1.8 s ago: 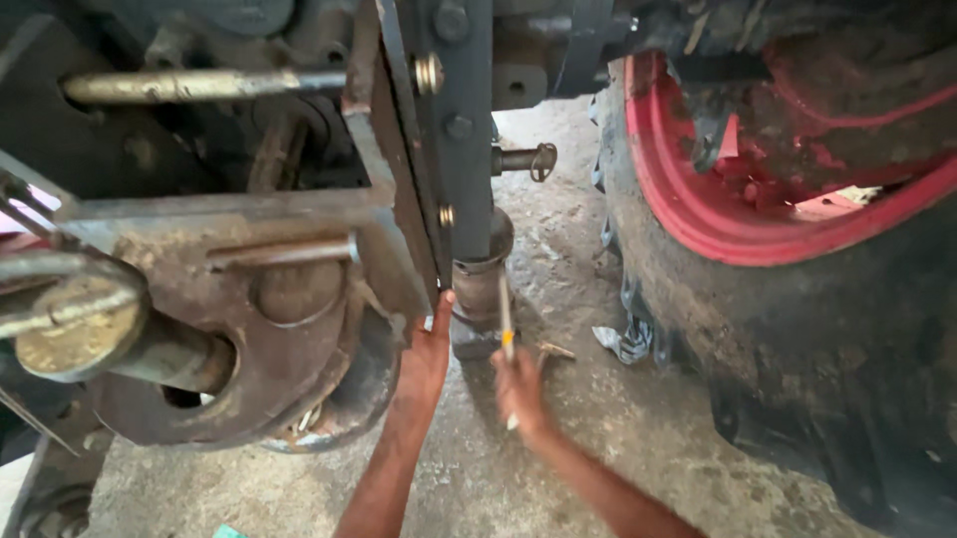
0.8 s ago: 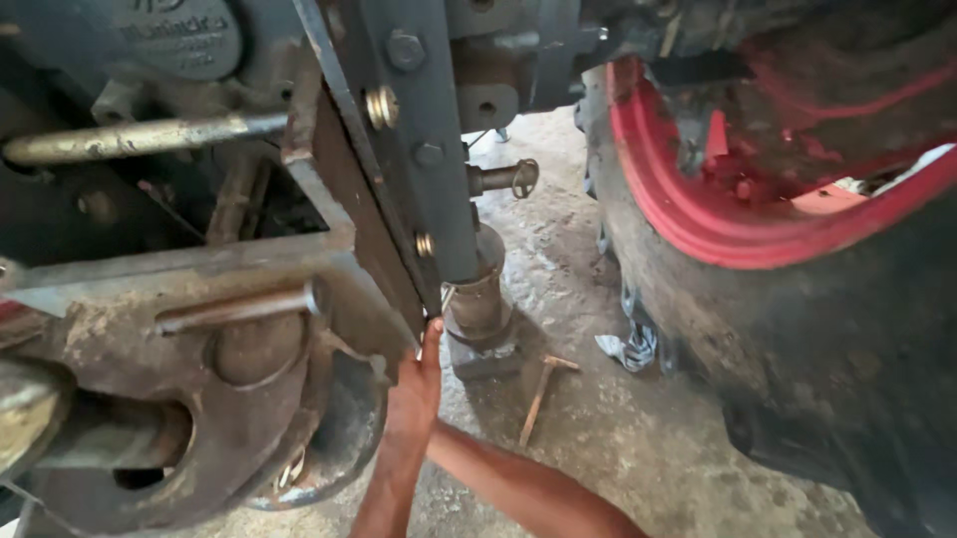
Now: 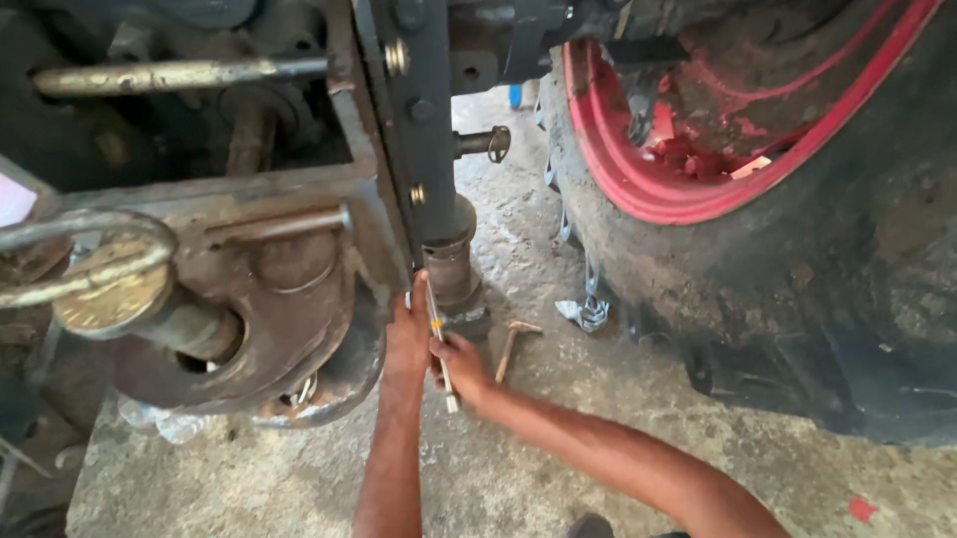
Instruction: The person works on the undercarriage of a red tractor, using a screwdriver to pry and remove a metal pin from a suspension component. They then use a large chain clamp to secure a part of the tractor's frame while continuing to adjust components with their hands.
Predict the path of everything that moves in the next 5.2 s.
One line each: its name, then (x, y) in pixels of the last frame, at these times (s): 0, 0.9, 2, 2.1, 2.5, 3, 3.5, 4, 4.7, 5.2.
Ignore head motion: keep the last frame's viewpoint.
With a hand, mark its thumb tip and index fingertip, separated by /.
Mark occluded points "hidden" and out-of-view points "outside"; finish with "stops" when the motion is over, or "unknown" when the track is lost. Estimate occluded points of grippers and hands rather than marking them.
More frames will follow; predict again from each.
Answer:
metal wrench rod with yellow band: (438, 336) (467, 304) (486, 291) (507, 258) (471, 326) (487, 298) (471, 324) (493, 306) (463, 357) (442, 338)
left hand: (414, 315)/(416, 276) (414, 309)/(409, 281) (396, 315)/(408, 279) (396, 315)/(408, 282) (414, 303)/(400, 282) (393, 323)/(412, 290) (402, 320)/(414, 289) (404, 324)/(417, 292) (413, 327)/(420, 296) (415, 323)/(417, 295)
right hand: (433, 339)/(433, 352) (455, 305)/(454, 306) (468, 289)/(480, 299) (496, 269)/(508, 268) (461, 321)/(467, 334) (466, 291)/(465, 294) (461, 317)/(469, 329) (468, 295)/(475, 303) (443, 327)/(449, 338) (433, 307)/(431, 321)

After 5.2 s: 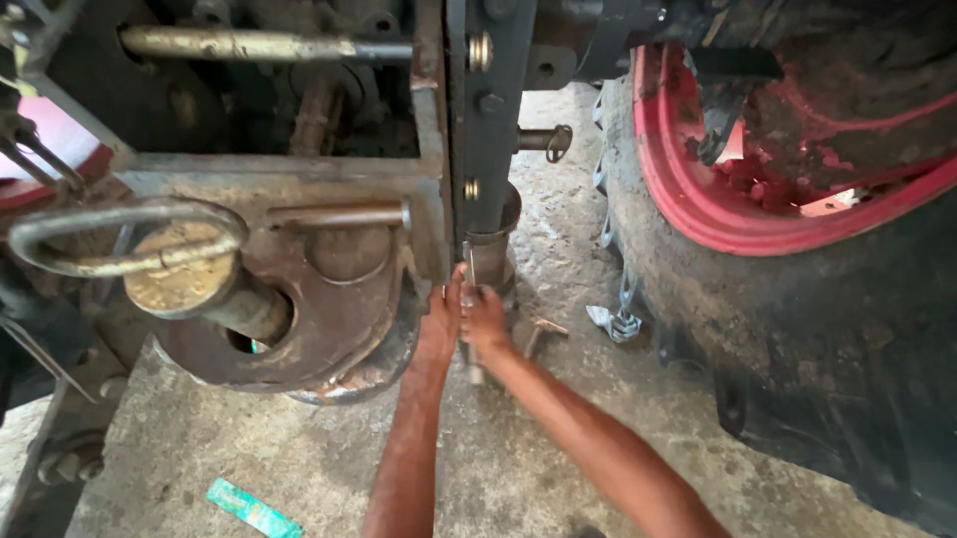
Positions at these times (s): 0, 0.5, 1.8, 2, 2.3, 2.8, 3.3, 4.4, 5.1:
metal wrench rod with yellow band: (473, 314) (561, 251) (487, 300) (580, 266) (562, 319) (477, 304) (536, 280) (524, 290) (532, 239)
left hand: (449, 295)/(456, 268) (424, 299)/(445, 270) (434, 291)/(450, 260) (431, 297)/(449, 265) (431, 295)/(446, 264) (442, 292)/(454, 263) (434, 295)/(448, 266) (437, 296)/(455, 262) (431, 308)/(457, 279)
right hand: (469, 281)/(464, 295) (526, 251)/(520, 254) (467, 272)/(473, 281) (566, 248)/(569, 252) (540, 271)/(543, 279) (466, 272)/(464, 289) (525, 264)/(530, 272) (514, 258)/(511, 261) (510, 190)/(499, 192)

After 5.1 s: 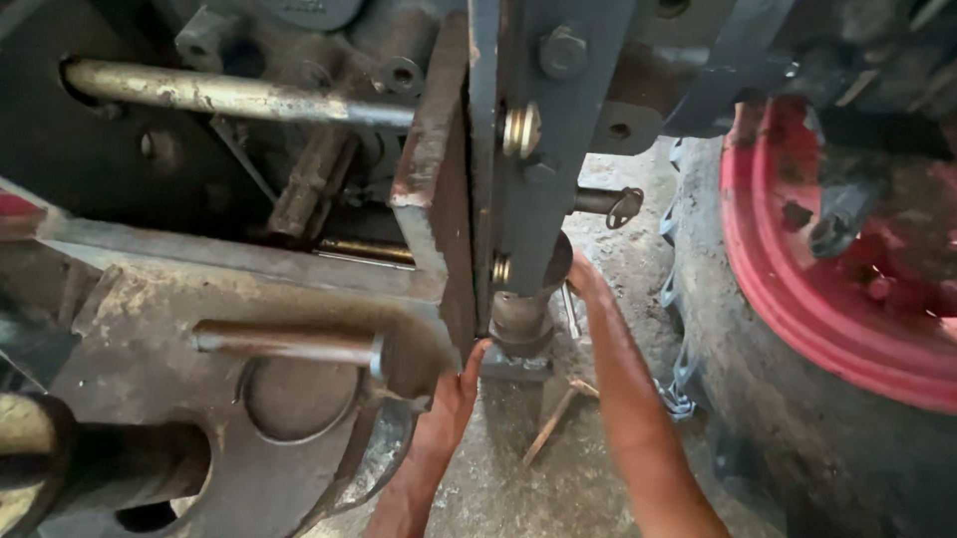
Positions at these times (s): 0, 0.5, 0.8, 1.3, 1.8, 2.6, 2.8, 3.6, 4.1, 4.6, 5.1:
metal wrench rod with yellow band: (567, 299) (557, 315) (562, 323) (574, 346) (646, 418) (653, 421) (682, 444) (623, 457) stops
rusty screw jack: (525, 306) (525, 306) (525, 306) (525, 306) (525, 306) (525, 306) (525, 306) (525, 306) (526, 305) (538, 295) (554, 310)
crumpled grey rag: (674, 399) (674, 399) (674, 399) (674, 399) (674, 399) (659, 413) (653, 432) (518, 500) (492, 401) (544, 381) (545, 398)
left hand: (444, 382)/(475, 352) (443, 381)/(465, 348) (444, 387)/(466, 357) (460, 390)/(447, 365) (478, 382)/(454, 382) (520, 462)/(523, 447) (520, 462)/(520, 453) (497, 426)/(496, 430) (493, 378)/(494, 376) (496, 298)/(504, 307) (509, 306)/(513, 307)
right hand: (545, 240)/(533, 241) (549, 280)/(546, 291) (552, 283)/(550, 296) (563, 304)/(566, 304) (640, 410)/(644, 409) (647, 414)/(646, 401) (649, 417)/(652, 413) (594, 350)/(590, 346) (554, 226)/(530, 237) (555, 231)/(546, 245) (590, 262)/(578, 269)

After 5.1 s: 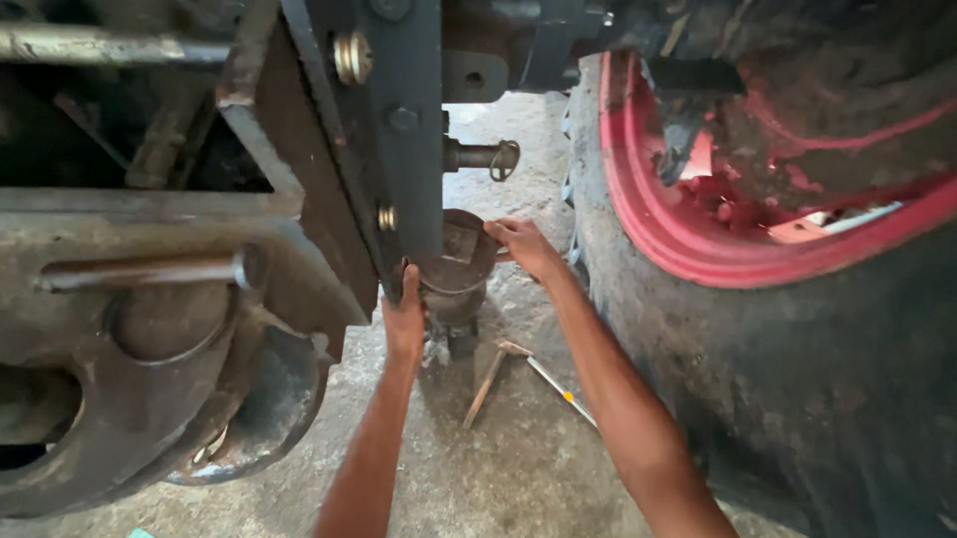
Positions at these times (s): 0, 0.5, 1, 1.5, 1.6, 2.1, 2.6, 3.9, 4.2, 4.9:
rusty screw jack: (453, 269) (484, 337) outside outside outside outside outside hidden hidden hidden
crumpled grey rag: (438, 347) (504, 491) outside outside outside outside outside hidden outside outside
left hand: (412, 269)/(419, 271) (434, 334)/(441, 308) outside outside outside outside outside outside outside (439, 435)/(459, 397)
right hand: (490, 223)/(482, 232) (533, 305)/(522, 308) outside outside outside outside outside (618, 433)/(573, 435) (624, 438)/(564, 435) (561, 395)/(539, 390)

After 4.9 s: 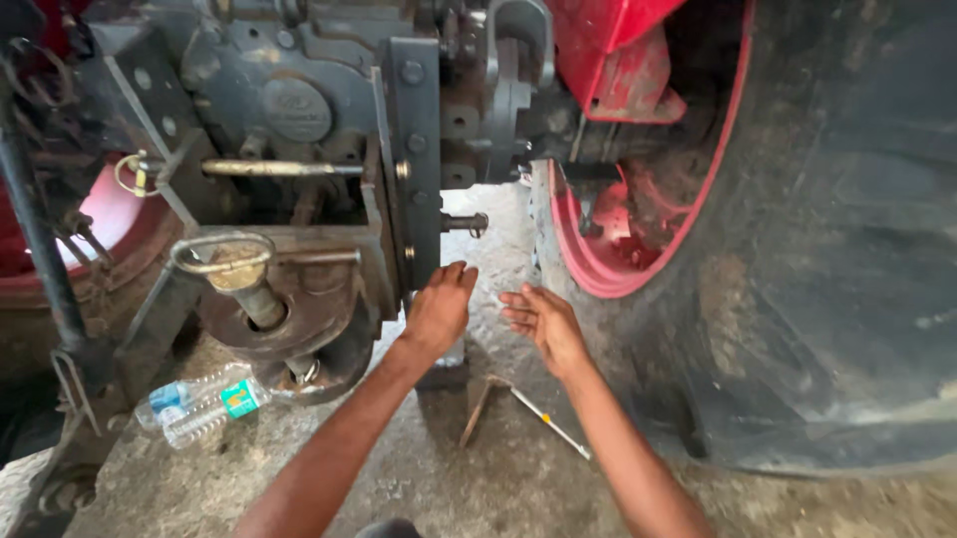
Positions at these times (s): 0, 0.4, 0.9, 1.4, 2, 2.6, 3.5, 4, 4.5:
linch pin with ring: (478, 224) (489, 248) (488, 238) (493, 242) (503, 219) hidden hidden hidden hidden
left hand: (459, 303)/(472, 280) (455, 277)/(468, 265) (453, 288)/(458, 283) (452, 292)/(457, 287) (449, 297)/(459, 287) (474, 364)/(501, 350) outside unknown
right hand: (527, 293)/(517, 303) (499, 243)/(494, 260) (486, 233)/(491, 244) (481, 238)/(496, 250) (523, 219)/(518, 224) (262, 157)/(261, 140) unknown

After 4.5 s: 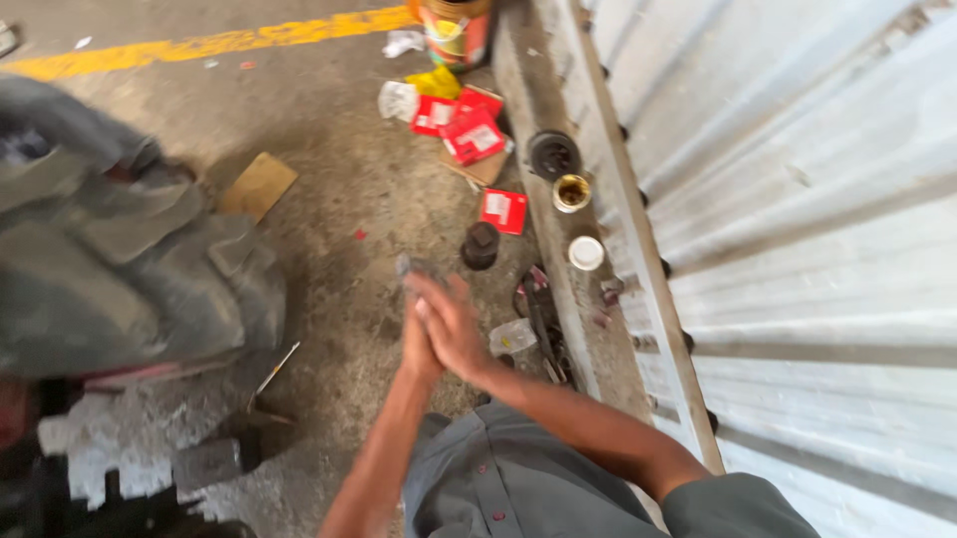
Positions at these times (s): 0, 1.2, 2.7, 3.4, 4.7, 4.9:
crumpled grey rag: (414, 276) (492, 276) (580, 382) (537, 400) (484, 481) (492, 484)
steel hitch link arm assembly: (547, 341) (547, 341) (605, 349) (595, 347) (496, 447) (477, 446)
left hand: (413, 292)/(444, 280) (502, 276)/(509, 278) (583, 376)/(580, 380) (539, 392)/(533, 392) (477, 470)/(475, 468) (477, 467)/(484, 470)
right hand: (422, 300)/(410, 279) (501, 274)/(529, 259) (623, 395)/(617, 410) (602, 380)/(601, 384) (552, 464)/(553, 461) (516, 460)/(525, 460)

